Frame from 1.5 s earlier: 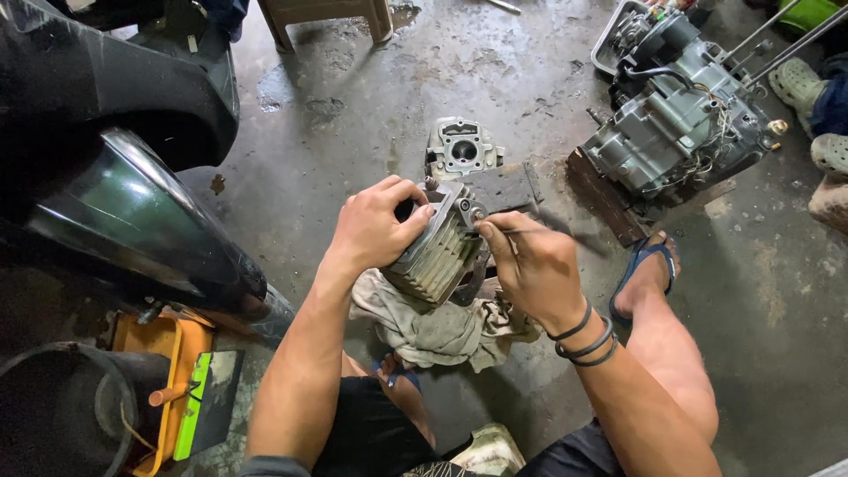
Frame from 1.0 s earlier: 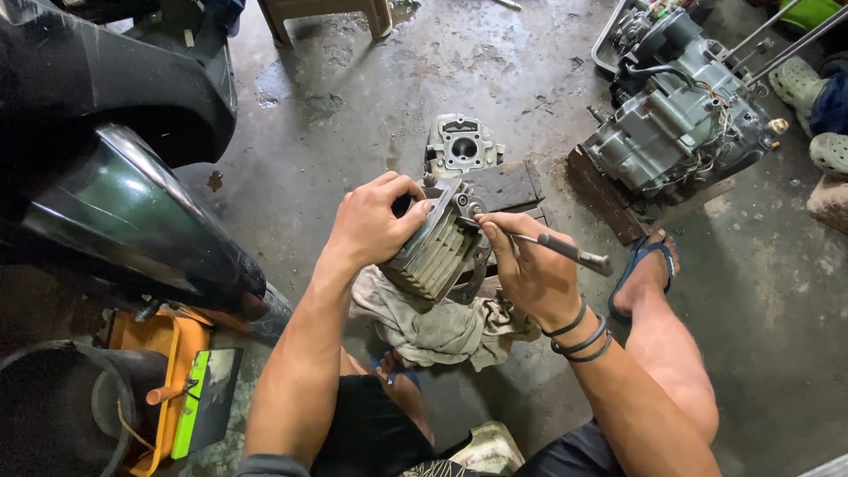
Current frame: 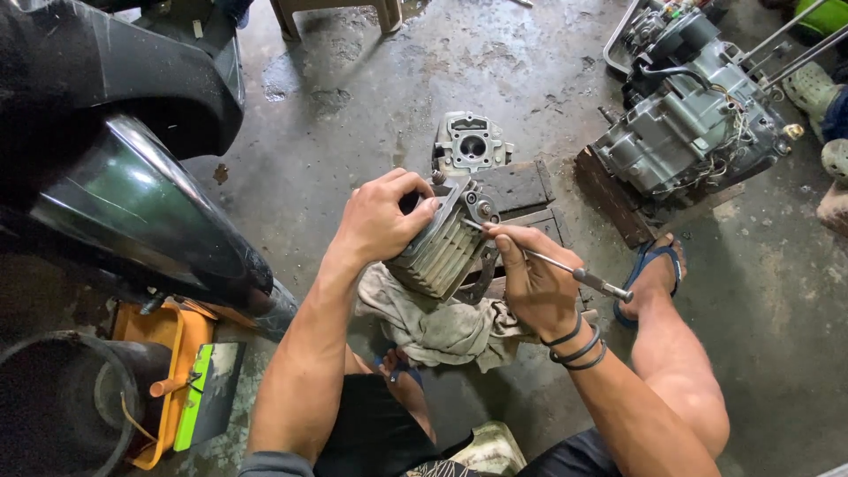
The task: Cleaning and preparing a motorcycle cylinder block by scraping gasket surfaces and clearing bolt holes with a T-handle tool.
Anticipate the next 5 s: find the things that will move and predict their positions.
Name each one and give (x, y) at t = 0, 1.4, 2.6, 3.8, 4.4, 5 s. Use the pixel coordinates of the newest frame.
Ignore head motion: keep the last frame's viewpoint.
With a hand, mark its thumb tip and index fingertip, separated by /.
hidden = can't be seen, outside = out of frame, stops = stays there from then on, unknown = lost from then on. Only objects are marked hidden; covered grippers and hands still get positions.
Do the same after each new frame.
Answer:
metal T-handle tool: (551, 262) (528, 267) (523, 281) (549, 234) (536, 238) (540, 218)
right hand: (500, 233)/(487, 233) (480, 233)/(475, 228) (475, 236)/(469, 230) (491, 227)/(482, 229) (483, 216)/(477, 217) (487, 212)/(482, 215)

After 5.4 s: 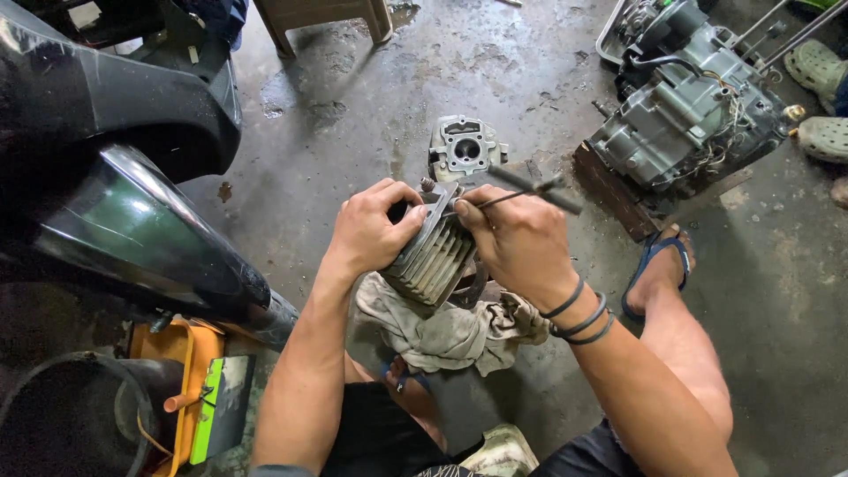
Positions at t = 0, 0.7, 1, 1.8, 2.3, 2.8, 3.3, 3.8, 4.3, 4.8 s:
metal T-handle tool: (509, 196) (516, 191) (519, 203) (521, 218) (519, 229) (528, 224) (528, 224) (532, 216) (533, 217) (535, 228)
right hand: (464, 206)/(467, 210) (468, 202)/(466, 208) (469, 204)/(466, 209) (467, 210)/(459, 213) (461, 211)/(455, 213) stops

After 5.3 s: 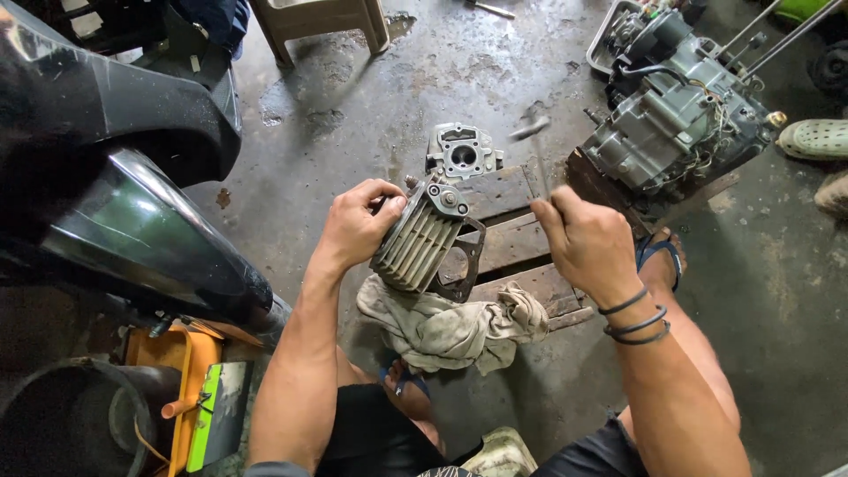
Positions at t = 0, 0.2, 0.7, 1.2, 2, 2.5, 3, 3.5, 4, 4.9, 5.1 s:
finned metal cylinder block: (419, 237) (418, 233) (417, 234) (428, 242) (461, 257) (461, 257) (457, 255) (459, 264) (455, 255) (465, 258) (462, 252)
metal T-handle tool: (542, 166) (516, 225) (502, 286) (502, 286) (502, 286) (502, 286) (502, 286) (502, 286) (499, 302) (650, 245) (734, 365)
dirty beige rag: (448, 329) (448, 329) (428, 340) (437, 406) (703, 292) (709, 254) (825, 215) outside hidden hidden hidden
left hand: (402, 202)/(404, 196) (400, 200)/(402, 193) (397, 201)/(398, 196) (409, 207)/(405, 203) (593, 306)/(601, 222) (585, 273)/(604, 240) (487, 253)/(486, 232) (459, 248)/(455, 230) (482, 276)/(467, 231) (489, 261)/(474, 228) (488, 260)/(473, 228)
right hand: (537, 207)/(549, 218) (527, 239)/(541, 245) (458, 344)/(444, 306) (510, 337)/(483, 331) (622, 242)/(623, 230) (659, 225)/(652, 213) unknown

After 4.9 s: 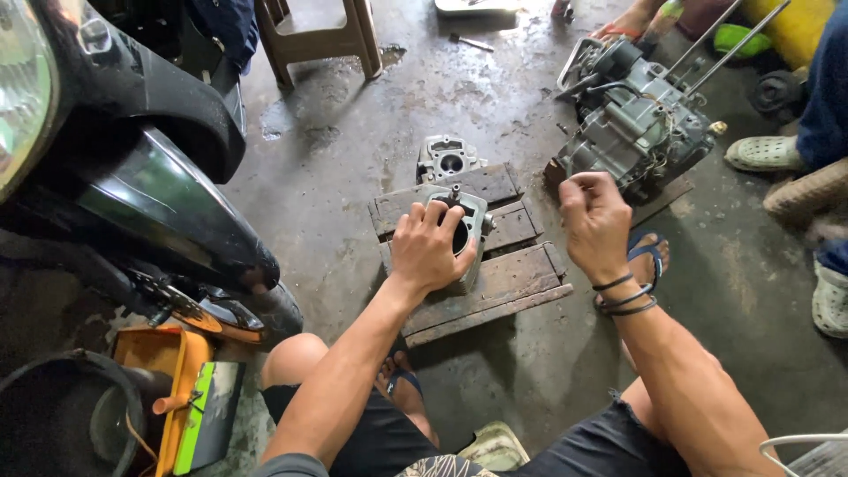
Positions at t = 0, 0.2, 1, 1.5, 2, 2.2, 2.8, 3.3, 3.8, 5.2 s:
finned metal cylinder block: (450, 237) (448, 233) (438, 231) (430, 238) (449, 236) (459, 241) (446, 250) (460, 257) (467, 258) (444, 233)
metal T-handle tool: (580, 139) (597, 171) (571, 97) (568, 144) (607, 138) (558, 160) (547, 156) (545, 176) (554, 218) (501, 185)
left hand: (472, 240)/(459, 211) (471, 240)/(458, 212) (460, 262)/(432, 222) (452, 241)/(423, 220) (427, 225)/(417, 213) (427, 231)/(423, 218) (393, 237)/(407, 223) (420, 281)/(419, 249) (446, 291)/(440, 250) (413, 235)/(413, 225)
right hand: (572, 184)/(571, 186) (583, 181)/(594, 179) (521, 178)/(508, 177) (503, 194)/(495, 194) (541, 188)/(522, 175) (504, 200)/(496, 180) (509, 204)/(489, 181) (509, 221)/(471, 200) (503, 233)/(471, 242) (466, 219)/(458, 188)

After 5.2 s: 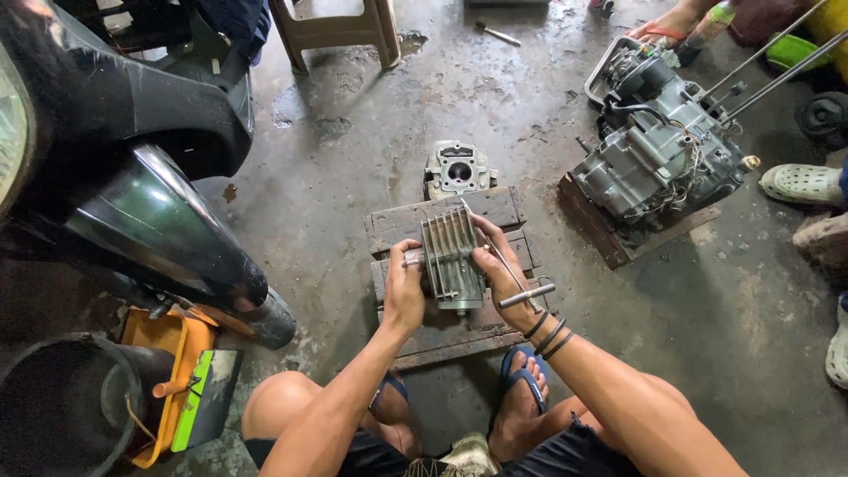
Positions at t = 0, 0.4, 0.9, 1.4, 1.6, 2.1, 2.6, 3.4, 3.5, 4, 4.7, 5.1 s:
metal T-handle tool: (505, 264) (521, 257) (546, 274) (542, 287) (535, 289) (552, 286) (513, 300) (514, 302) (515, 299) (516, 302) (510, 306) (509, 308)
left hand: (419, 256)/(420, 243) (409, 261)/(417, 245) (411, 282)/(410, 235) (412, 281)/(396, 231) (413, 277)/(395, 229) (413, 266)/(401, 229) stops
right hand: (473, 251)/(469, 213) (488, 229)/(484, 201) (519, 245)/(497, 225) (501, 266)/(497, 247) (501, 266)/(498, 249) (494, 271)/(479, 267) (464, 281)/(458, 278) (464, 284)/(457, 280) (465, 284)/(456, 280) (464, 286)/(457, 282) (460, 291)/(452, 285) (457, 289)/(450, 284)

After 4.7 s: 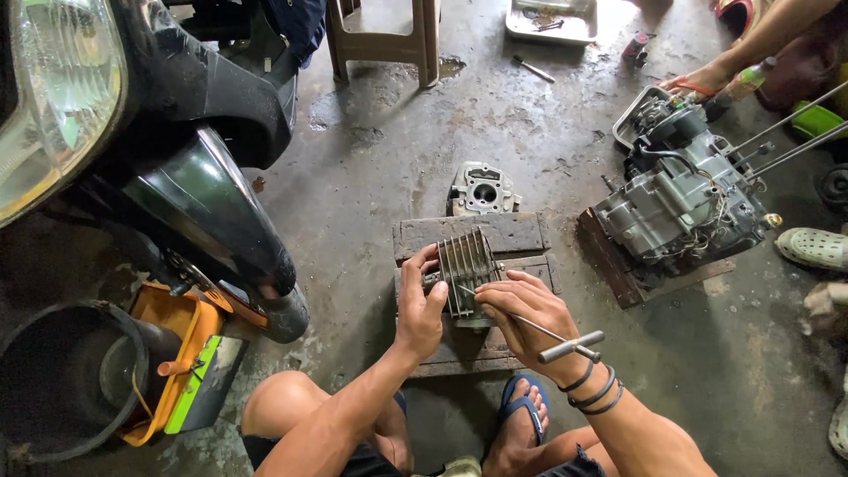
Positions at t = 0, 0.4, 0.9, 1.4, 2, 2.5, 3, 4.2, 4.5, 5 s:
metal T-handle tool: (534, 325) (533, 326) (531, 326) (532, 327) (530, 328) (530, 327) (528, 338) (512, 357) (514, 348) (529, 338)

